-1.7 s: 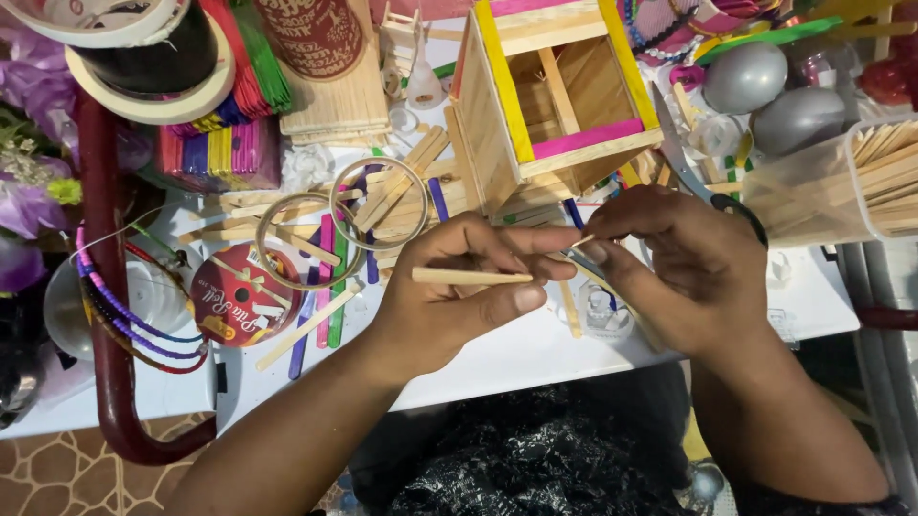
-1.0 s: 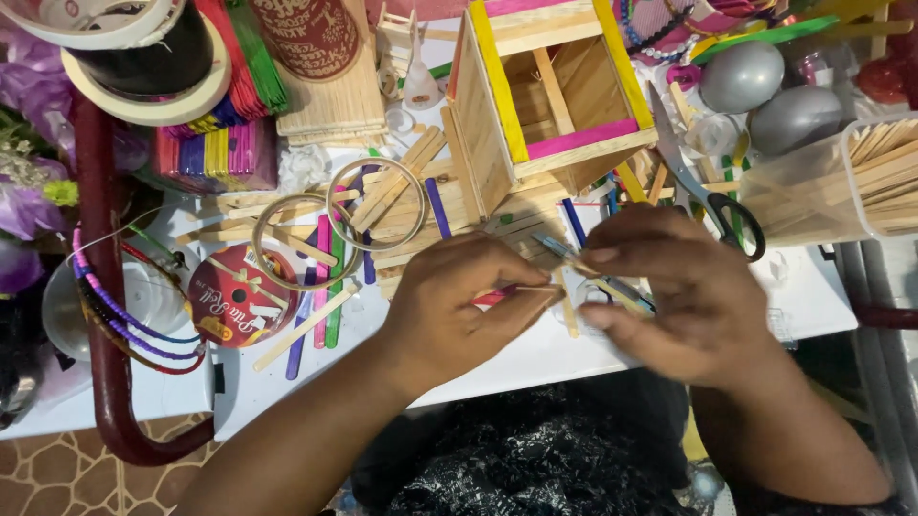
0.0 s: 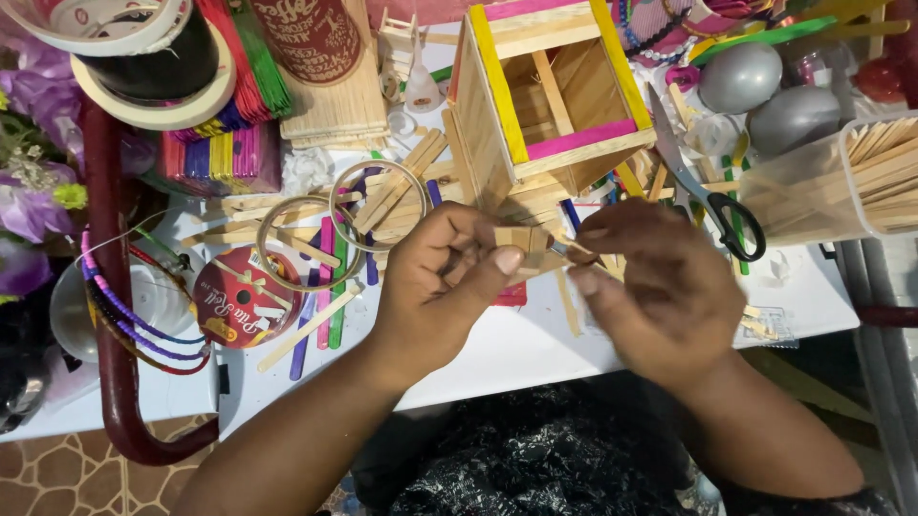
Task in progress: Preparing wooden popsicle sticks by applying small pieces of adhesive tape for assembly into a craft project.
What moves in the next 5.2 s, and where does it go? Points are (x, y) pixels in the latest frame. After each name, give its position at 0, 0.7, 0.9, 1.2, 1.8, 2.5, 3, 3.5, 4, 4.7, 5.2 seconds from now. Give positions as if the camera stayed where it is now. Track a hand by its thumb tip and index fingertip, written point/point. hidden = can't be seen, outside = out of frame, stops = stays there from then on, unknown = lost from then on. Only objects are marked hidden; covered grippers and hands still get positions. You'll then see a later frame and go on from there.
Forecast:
short wooden stick piece: (578, 251) (562, 252) (557, 254) (554, 261) (543, 253) (537, 245) (538, 246) (544, 248) stops
left hand: (513, 261)/(499, 243) (532, 267)/(510, 236) (537, 272)/(517, 217) (536, 271)/(518, 219) (533, 266)/(518, 218) (532, 267)/(519, 222) (531, 266)/(518, 226) (532, 269)/(517, 227) (536, 274)/(520, 230) (534, 271)/(513, 220) (536, 272)/(515, 219)
right hand: (574, 277)/(592, 244) (576, 258)/(584, 240) (570, 262)/(581, 244) (571, 264)/(577, 253) (566, 258)/(566, 249) (555, 246)/(562, 243) (551, 254)/(565, 247) (547, 263)/(565, 235) (551, 263)/(572, 225) (559, 264)/(572, 221) (555, 264)/(568, 213)

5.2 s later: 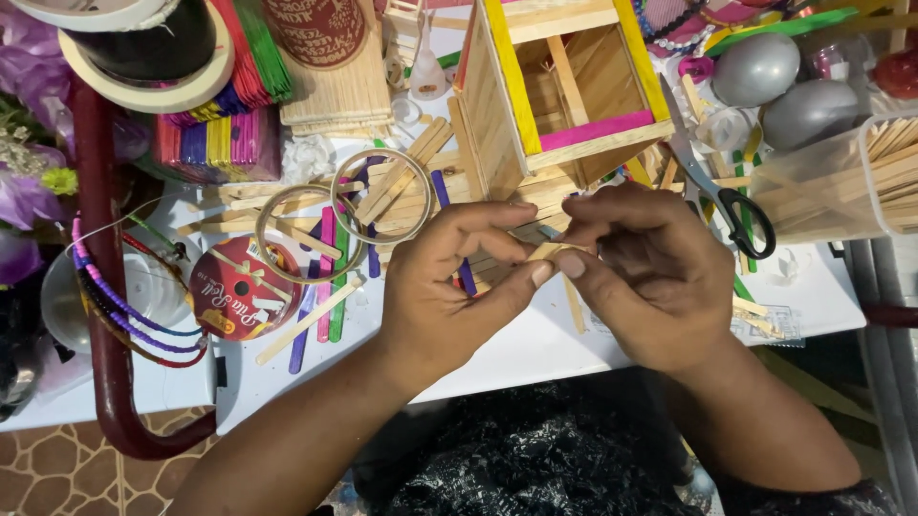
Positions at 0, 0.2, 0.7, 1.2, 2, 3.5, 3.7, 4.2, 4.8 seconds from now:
small wooden popsicle-stick panel: (544, 254) (546, 249) (537, 251) (534, 261) (535, 258) (458, 286) (475, 293) (485, 296) (483, 289)
left hand: (546, 269)/(525, 214) (544, 268)/(523, 214) (538, 258)/(526, 239) (545, 267)/(536, 250) (543, 268)/(534, 239) (448, 288)/(467, 268) (462, 294)/(489, 276) (463, 288)/(493, 279) (461, 286)/(489, 274)
right hand: (565, 261)/(580, 208) (574, 258)/(590, 210) (576, 259)/(594, 212) (571, 261)/(587, 212) (592, 258)/(610, 210) (532, 258)/(527, 262) (532, 266)/(538, 268) (556, 262)/(553, 269) (619, 285)/(610, 275)

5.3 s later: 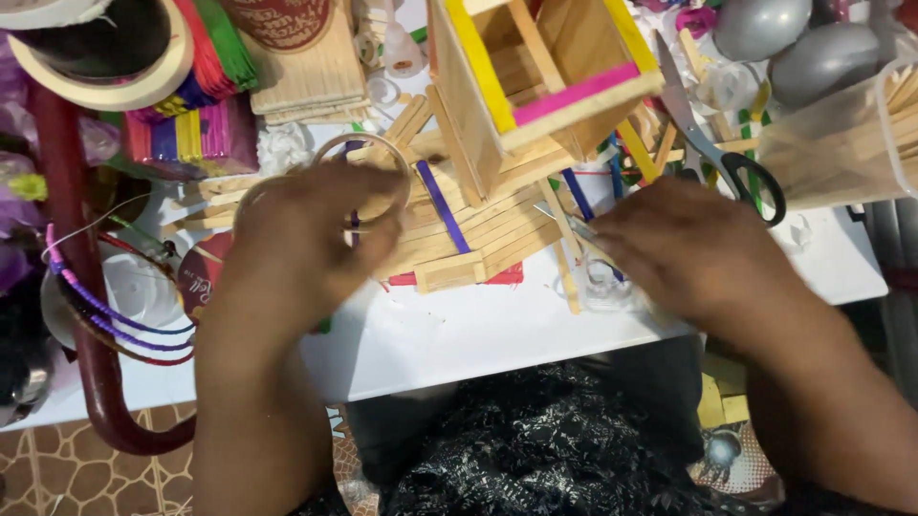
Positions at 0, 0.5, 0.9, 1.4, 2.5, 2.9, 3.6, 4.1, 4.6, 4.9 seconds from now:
small wooden popsicle-stick panel: (450, 272) (450, 272) (450, 272) (450, 272) (456, 268) (470, 282) (470, 281) (477, 272) (486, 270) (490, 268)
metal utility knife: (591, 244) (626, 268) (626, 268) (626, 268) hidden hidden hidden hidden hidden hidden
left hand: (408, 225)/(412, 194) (377, 154)/(405, 116) (360, 111)/(381, 114) (388, 115)/(382, 103) (438, 284)/(429, 246) (458, 298)/(460, 259) (467, 295)/(465, 260) (471, 287)/(455, 256) (482, 278)/(473, 273) (488, 276)/(489, 264)
right hand: (604, 250)/(596, 232) (690, 199)/(701, 175) (688, 203)/(698, 179) (673, 225)/(677, 211) (499, 261)/(483, 258) (504, 279)/(489, 269) (506, 281)/(488, 274) (510, 270)/(502, 235) (514, 274)/(518, 234) (520, 275)/(522, 234)

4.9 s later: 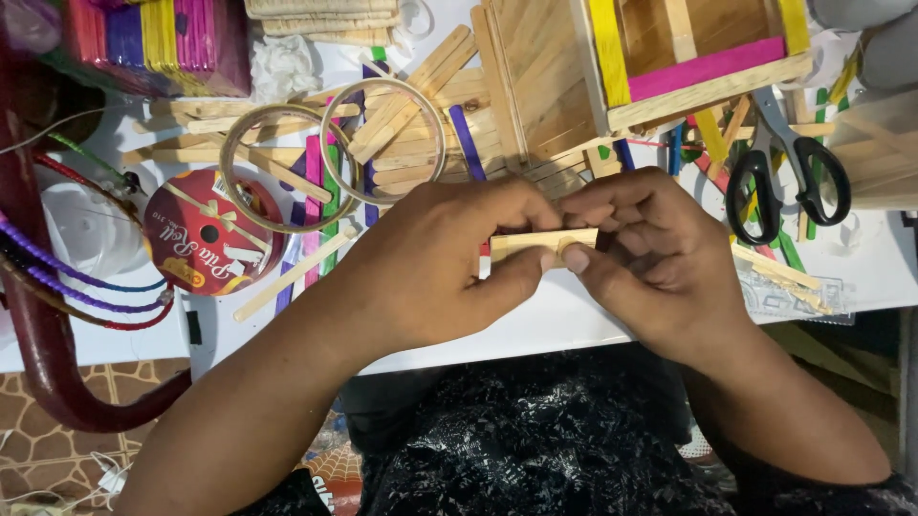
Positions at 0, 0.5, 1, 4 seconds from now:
small wooden popsicle-stick panel: (544, 247) (553, 251) (544, 250) (373, 108)
left hand: (545, 257)/(544, 242) (550, 272)/(568, 238) (556, 255)/(553, 252) (337, 104)/(312, 63)
right hand: (571, 256)/(581, 208) (586, 258)/(608, 229) (571, 258)/(594, 228) (732, 201)/(733, 202)

